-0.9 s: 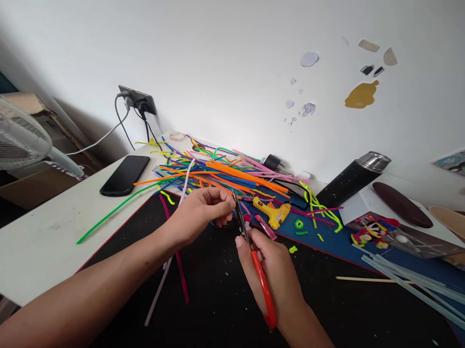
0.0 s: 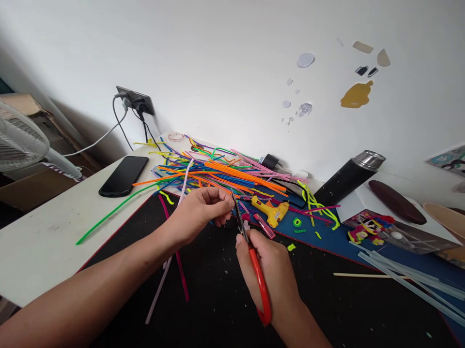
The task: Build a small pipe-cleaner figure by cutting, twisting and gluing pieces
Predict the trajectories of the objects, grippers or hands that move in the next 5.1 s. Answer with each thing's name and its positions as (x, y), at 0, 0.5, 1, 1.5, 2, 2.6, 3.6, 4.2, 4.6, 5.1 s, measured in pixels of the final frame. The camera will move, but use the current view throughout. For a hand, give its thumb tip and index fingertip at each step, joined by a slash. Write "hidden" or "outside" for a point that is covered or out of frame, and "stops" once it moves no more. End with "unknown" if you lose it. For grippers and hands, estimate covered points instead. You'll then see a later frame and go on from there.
scissors with red and yellow handles: (251, 247) (250, 245) (221, 263) (220, 256) (233, 263) (201, 288) (203, 296) (208, 292) stops
short thin pipe-cleaner piece: (235, 203) (218, 183) (233, 197) (188, 159) (207, 171) (235, 200) (239, 201) (245, 226) (248, 230) (248, 229)
left hand: (244, 207)/(230, 210) (222, 179)/(214, 190) (238, 196)/(227, 204) (191, 155)/(186, 167) (208, 168)/(201, 179) (240, 198)/(227, 206) (241, 200)/(230, 207) (251, 224)/(240, 226) (254, 234)/(244, 238) (255, 227)/(246, 236)
right hand: (239, 238)/(242, 258) (236, 237)/(240, 258) (202, 279)/(218, 258) (210, 290)/(211, 244) (236, 260)/(211, 255) (190, 332)/(208, 302) (231, 296)/(225, 319) (248, 233)/(238, 242) (252, 231)/(243, 234) (251, 231)/(246, 235)

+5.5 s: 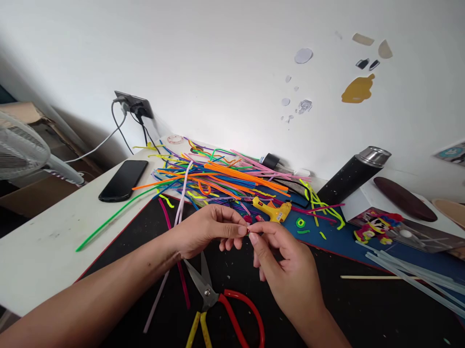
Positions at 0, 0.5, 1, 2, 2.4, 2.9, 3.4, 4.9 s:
right hand: (251, 233)/(245, 235) (252, 234)/(246, 235) (251, 234)/(245, 236) (251, 235)/(247, 238) (253, 234)/(248, 237) (253, 230)/(250, 232) (253, 230)/(251, 232) (255, 227)/(255, 235)

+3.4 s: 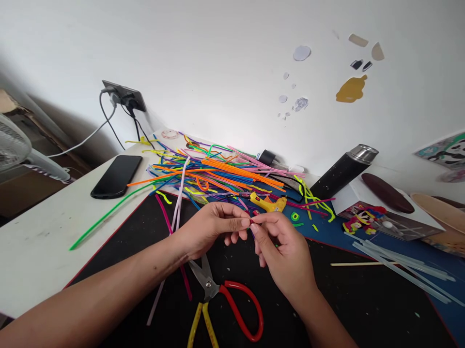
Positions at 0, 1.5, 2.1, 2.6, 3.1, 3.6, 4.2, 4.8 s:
left hand: (259, 222)/(250, 227) (263, 225)/(251, 226) (264, 227)/(251, 227) (260, 225)/(249, 227) (258, 228)/(249, 229) (260, 228)/(248, 228) (262, 233)/(250, 230) (260, 233)/(252, 231)
right hand: (254, 223)/(252, 226) (256, 221)/(255, 229) (255, 222)/(256, 231) (255, 220)/(251, 228) (254, 220)/(250, 228) (253, 222)/(251, 233) stops

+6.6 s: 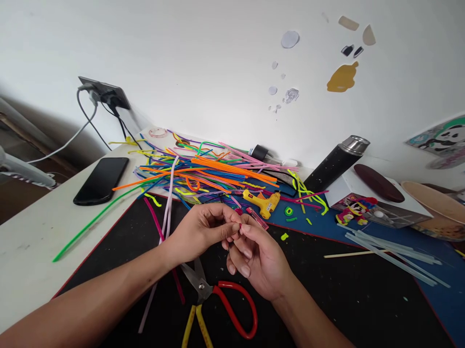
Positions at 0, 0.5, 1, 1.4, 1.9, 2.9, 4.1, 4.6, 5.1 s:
right hand: (240, 224)/(242, 236) (241, 223)/(243, 236) (244, 218)/(244, 231) (241, 220)/(245, 229) (240, 221)/(245, 231) (240, 220)/(242, 228) (241, 220)/(243, 229) (241, 221)/(241, 227) (238, 223)/(243, 232)

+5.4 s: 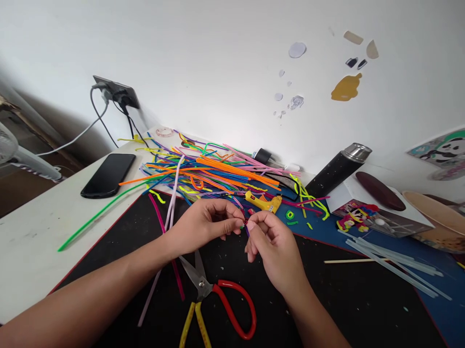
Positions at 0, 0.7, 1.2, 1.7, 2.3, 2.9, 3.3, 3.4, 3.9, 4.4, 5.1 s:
left hand: (249, 224)/(242, 225) (242, 226)/(240, 228) (238, 226)/(240, 229) (240, 225)/(240, 228) (238, 226)/(238, 230) (237, 226)/(238, 230) (236, 227)/(237, 231) (236, 227)/(237, 230) (248, 223)/(241, 228) (249, 228)/(240, 229) (249, 227)/(236, 226)

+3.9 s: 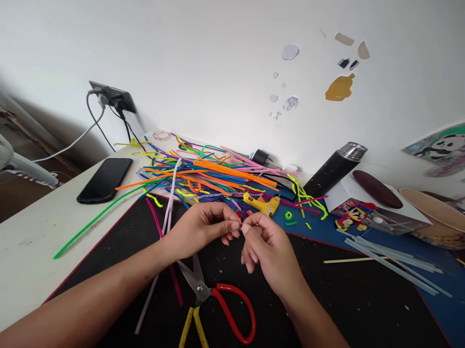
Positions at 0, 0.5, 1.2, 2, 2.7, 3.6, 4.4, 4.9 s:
left hand: (244, 225)/(238, 230) (245, 230)/(237, 231) (245, 229)/(233, 229) (244, 233)/(233, 232) (239, 237)/(234, 236) (239, 231)/(235, 233) (243, 235)/(234, 231) (239, 231)/(235, 236)

